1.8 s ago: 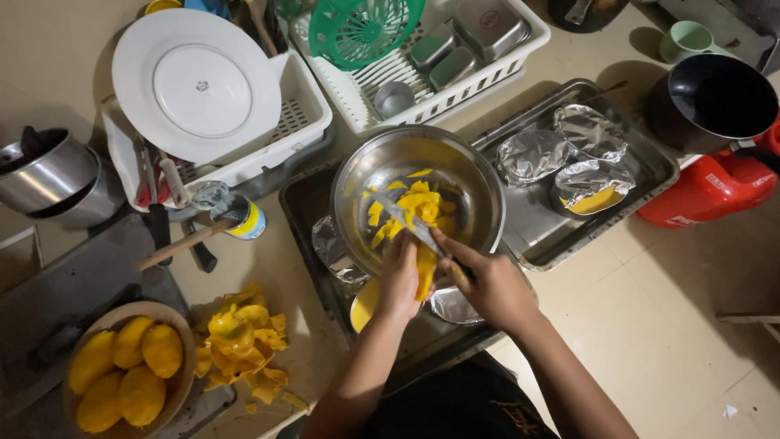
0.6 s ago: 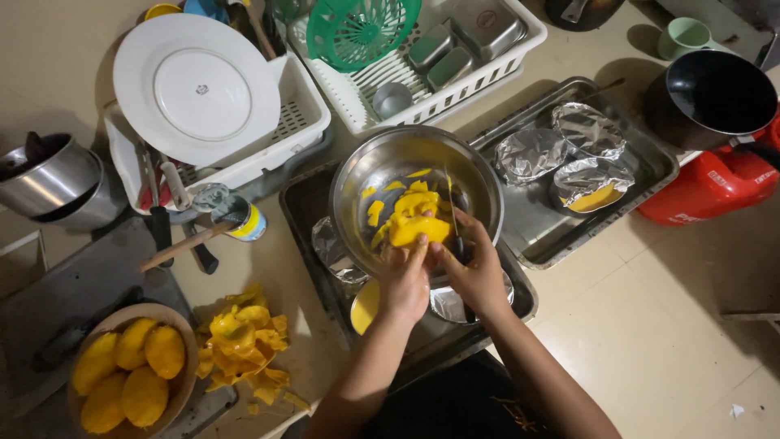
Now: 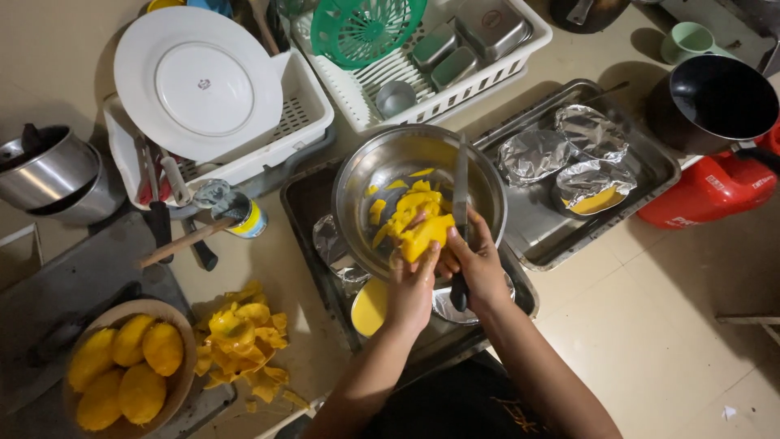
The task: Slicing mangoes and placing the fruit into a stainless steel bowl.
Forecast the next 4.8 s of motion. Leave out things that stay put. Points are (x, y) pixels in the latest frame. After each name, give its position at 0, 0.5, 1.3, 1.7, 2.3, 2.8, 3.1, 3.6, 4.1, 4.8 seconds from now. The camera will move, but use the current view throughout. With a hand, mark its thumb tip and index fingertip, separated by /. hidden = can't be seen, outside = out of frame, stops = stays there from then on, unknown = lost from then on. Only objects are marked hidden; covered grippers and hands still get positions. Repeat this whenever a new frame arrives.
black-handled kitchen knife: (461, 219) (463, 218) (466, 240) (422, 272) (419, 275) (416, 283) (415, 278) (417, 274) (406, 268) (410, 268)
peeled mango: (425, 237) (430, 247) (420, 245) (410, 246) (413, 253) (408, 254) (407, 252) (404, 251) (398, 250) (400, 256)
left hand: (433, 244)/(425, 216) (404, 230)/(426, 215) (404, 225)/(428, 206) (397, 219)/(416, 224) (408, 223)/(420, 224) (401, 217)/(414, 220) (400, 217)/(412, 221) (400, 222)/(406, 225) (395, 224)/(402, 223) (398, 231)/(408, 228)
right hand: (453, 230)/(457, 206) (451, 226)/(456, 204) (470, 273)/(472, 240) (450, 308)/(436, 276) (457, 304)/(440, 280) (455, 313)/(438, 288) (453, 310)/(435, 283) (450, 304)/(434, 280) (435, 298)/(419, 270) (441, 297)/(423, 270)

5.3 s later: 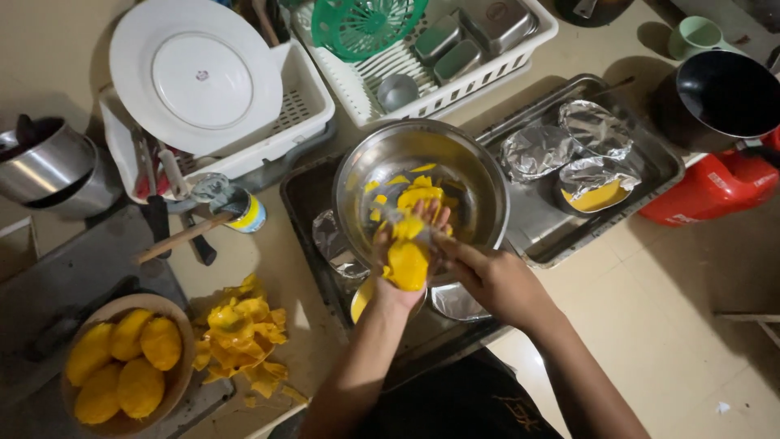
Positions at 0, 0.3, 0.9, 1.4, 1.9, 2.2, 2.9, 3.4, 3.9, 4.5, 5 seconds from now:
black-handled kitchen knife: (431, 238) (462, 229) (461, 241) (473, 232) (422, 269) (418, 267) (416, 270) (419, 267) (415, 270) (419, 260) (464, 233)
peeled mango: (406, 262) (407, 255) (408, 252) (401, 239) (413, 241) (413, 241) (413, 251) (405, 257) (409, 256) (404, 257) (409, 247)
left hand: (381, 226)/(421, 200) (383, 222)/(417, 203) (410, 232)/(417, 208) (388, 213)/(403, 195) (397, 209)/(423, 198) (399, 213)/(425, 200) (410, 216)/(438, 207) (404, 222)/(414, 223) (409, 221)/(434, 210) (413, 225)/(437, 218) (394, 215)/(417, 201)
right hand: (451, 270)/(442, 243) (464, 256)/(462, 202) (472, 273)/(473, 242) (485, 271)/(482, 237) (446, 303)/(431, 271) (442, 299)/(429, 268) (444, 300)/(429, 274) (446, 296)/(430, 269) (442, 300)/(426, 272) (444, 290)/(430, 262) (468, 256)/(468, 225)

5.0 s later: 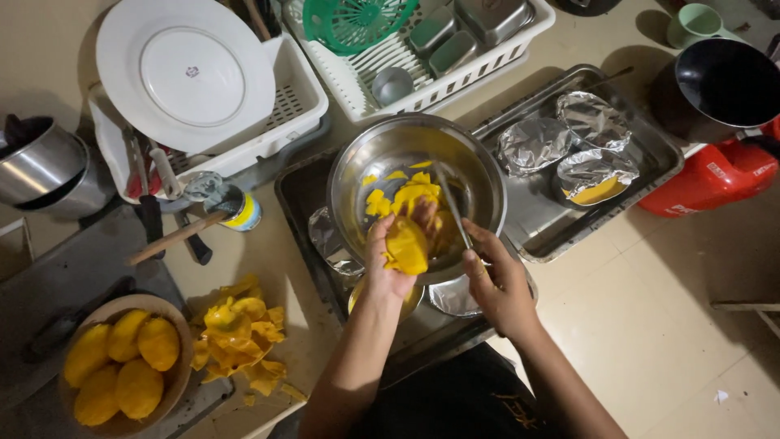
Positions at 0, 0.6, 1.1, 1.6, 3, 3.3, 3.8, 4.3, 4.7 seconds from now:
black-handled kitchen knife: (462, 232) (468, 224) (455, 215) (436, 248) (446, 259) (439, 253) (440, 245) (431, 238) (431, 241)
peeled mango: (407, 246) (434, 240) (432, 254) (418, 256) (422, 261) stops
left hand: (391, 214)/(415, 199) (407, 220)/(419, 206) (443, 263)/(449, 247) (429, 250)/(431, 247) (437, 274)/(423, 223) (436, 265)/(423, 222) (438, 259)/(425, 238) (436, 252)/(414, 222) (440, 261)/(423, 228)
right hand: (466, 255)/(466, 224) (456, 241)/(460, 219) (447, 249)/(453, 210) (454, 284)/(449, 252) (468, 279)/(458, 256) (465, 272)/(455, 252) (462, 267)/(456, 243) (445, 257)/(441, 232) (447, 258)/(443, 233)

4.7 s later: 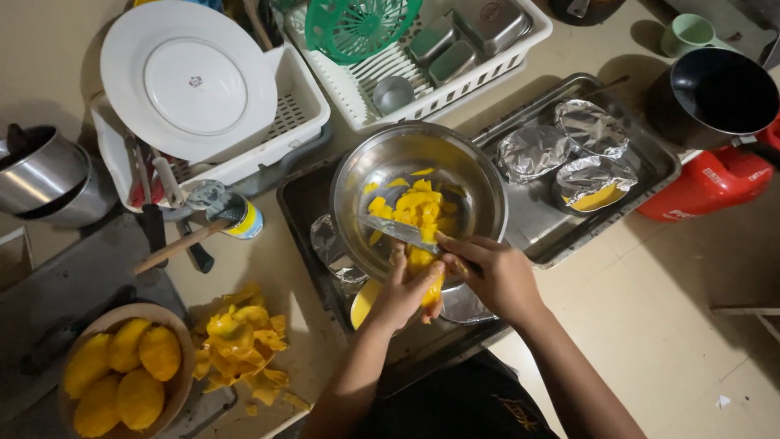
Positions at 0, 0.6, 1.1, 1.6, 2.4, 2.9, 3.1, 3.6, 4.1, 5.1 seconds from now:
black-handled kitchen knife: (429, 244) (469, 221) (480, 247) (462, 240) (453, 250) (457, 231) (462, 222) (428, 262) (427, 266) (441, 254)
peeled mango: (425, 265) (425, 264) (418, 261) (407, 261) (397, 236) (415, 263) (417, 260) (410, 248) (401, 258) (413, 243)
left hand: (438, 264)/(421, 232) (434, 270)/(416, 231) (427, 264)/(410, 230) (380, 238)/(408, 223) (393, 229)/(390, 209) (378, 238)/(420, 226) (405, 251)/(422, 221) (404, 248)/(404, 208) (376, 240)/(408, 213) (392, 223)/(411, 201)
right hand: (445, 261)/(440, 236) (480, 237)/(484, 202) (475, 231)/(453, 240) (468, 255)/(463, 214) (456, 267)/(449, 246) (439, 241)/(438, 230) (441, 232)/(444, 222) (437, 292)/(436, 249) (439, 285)/(438, 258) (450, 269)/(449, 245)

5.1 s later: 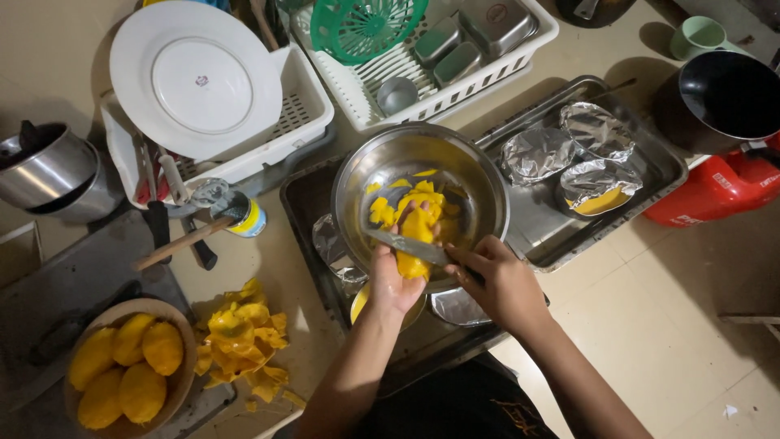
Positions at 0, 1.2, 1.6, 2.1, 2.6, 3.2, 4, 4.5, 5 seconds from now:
black-handled kitchen knife: (441, 256) (438, 251) (439, 251) (436, 248) (441, 251) (434, 241) (464, 241) (473, 234) (456, 249)
peeled mango: (414, 245) (415, 251) (417, 253) (416, 254) (413, 255) (419, 257) (402, 259) (397, 256) (396, 247)
left hand: (394, 225)/(413, 204) (398, 227)/(421, 214) (397, 224)/(423, 209) (419, 265)/(421, 212) (427, 270)/(422, 219) (439, 271)/(426, 238) (399, 243)/(405, 218) (383, 237)/(397, 219) (371, 226)/(376, 215)
right hand: (450, 271)/(450, 247) (443, 266)/(445, 243) (443, 264)/(446, 242) (442, 260)/(446, 238) (448, 264)/(453, 242) (439, 253)/(446, 233) (460, 255)/(459, 206) (471, 243)/(449, 231) (457, 257)/(456, 217)

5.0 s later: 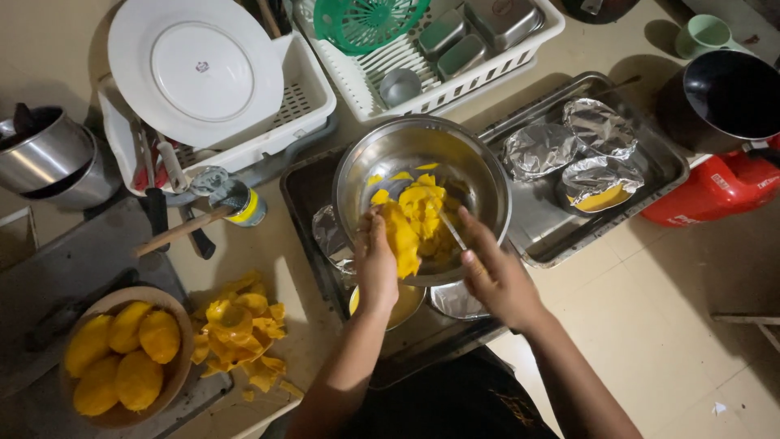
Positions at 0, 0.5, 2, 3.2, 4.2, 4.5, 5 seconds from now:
black-handled kitchen knife: (462, 244) (420, 242) (427, 233) (503, 257) (453, 263) (462, 284) (432, 293)
peeled mango: (400, 240) (395, 226) (401, 239) (363, 258) (267, 267) (260, 271) (246, 331)
left hand: (375, 219)/(380, 207) (408, 234)/(403, 219) (420, 250)/(420, 240) (354, 243)/(365, 226) (261, 278)/(266, 264) (257, 284)/(255, 265) (263, 345)/(244, 324)
right hand: (463, 252)/(462, 212) (427, 272)/(424, 232) (437, 263)/(437, 224) (506, 246)/(488, 259) (444, 273)/(431, 261) (454, 292)/(442, 278) (425, 307)/(417, 291)

